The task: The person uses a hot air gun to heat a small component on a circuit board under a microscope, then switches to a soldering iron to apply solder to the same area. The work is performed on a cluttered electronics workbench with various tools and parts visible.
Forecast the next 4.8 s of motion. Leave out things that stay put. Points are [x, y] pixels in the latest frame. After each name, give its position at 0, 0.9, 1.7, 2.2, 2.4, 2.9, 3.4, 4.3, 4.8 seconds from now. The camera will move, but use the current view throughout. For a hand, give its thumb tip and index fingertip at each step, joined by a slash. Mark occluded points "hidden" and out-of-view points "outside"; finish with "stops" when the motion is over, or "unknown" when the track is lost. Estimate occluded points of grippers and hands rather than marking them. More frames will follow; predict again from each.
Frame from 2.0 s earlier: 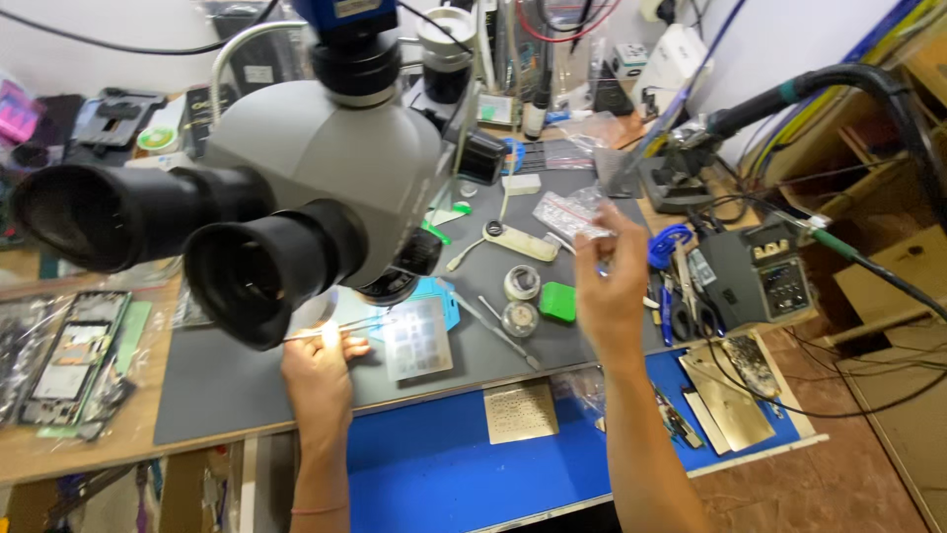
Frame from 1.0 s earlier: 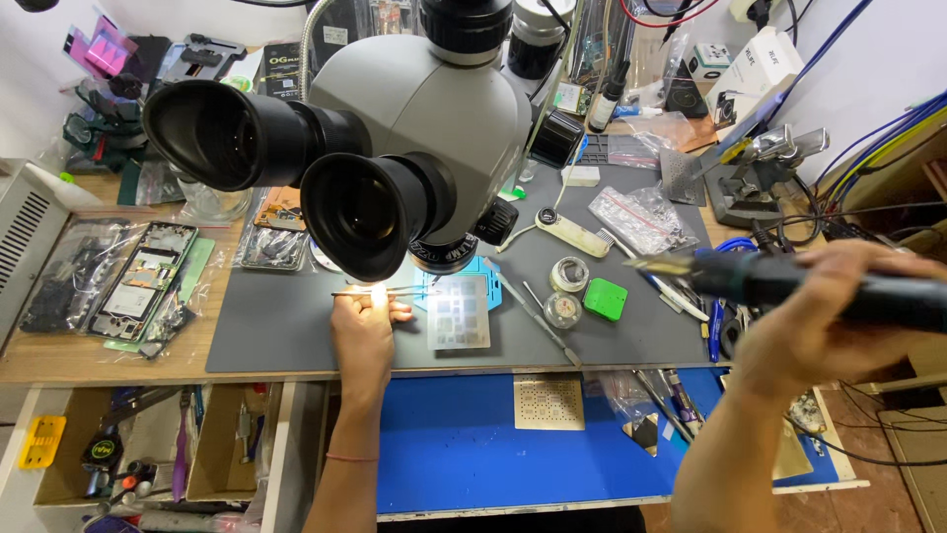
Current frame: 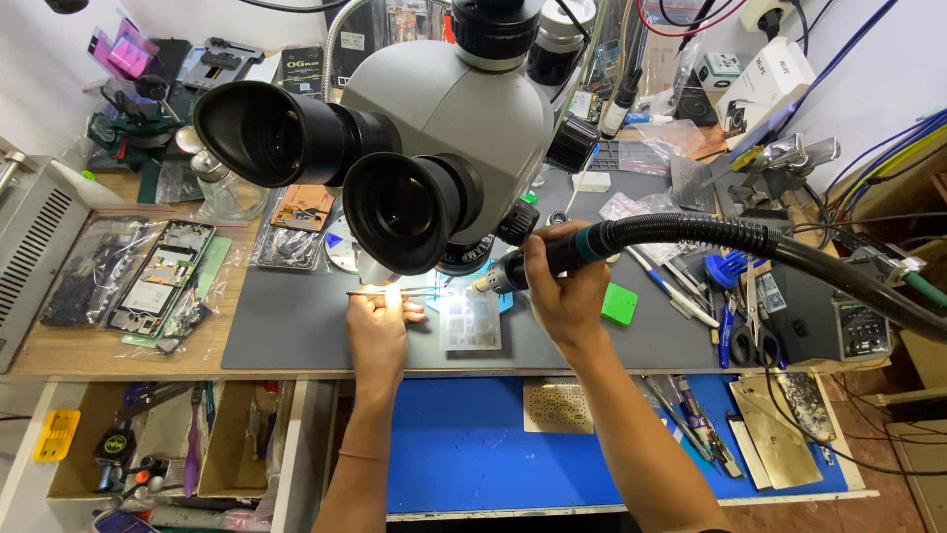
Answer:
black and teal hot air gun: [550, 259] [576, 287] [589, 283] [551, 267] [553, 268] [578, 284] [588, 284] [543, 267] [540, 262]
right hand: [534, 238]/[552, 235] [563, 260]/[579, 258] [588, 254]/[602, 254] [539, 246]/[556, 250] [539, 245]/[556, 247] [571, 258]/[586, 258] [590, 252]/[604, 255] [528, 246]/[546, 245] [527, 243]/[543, 240]

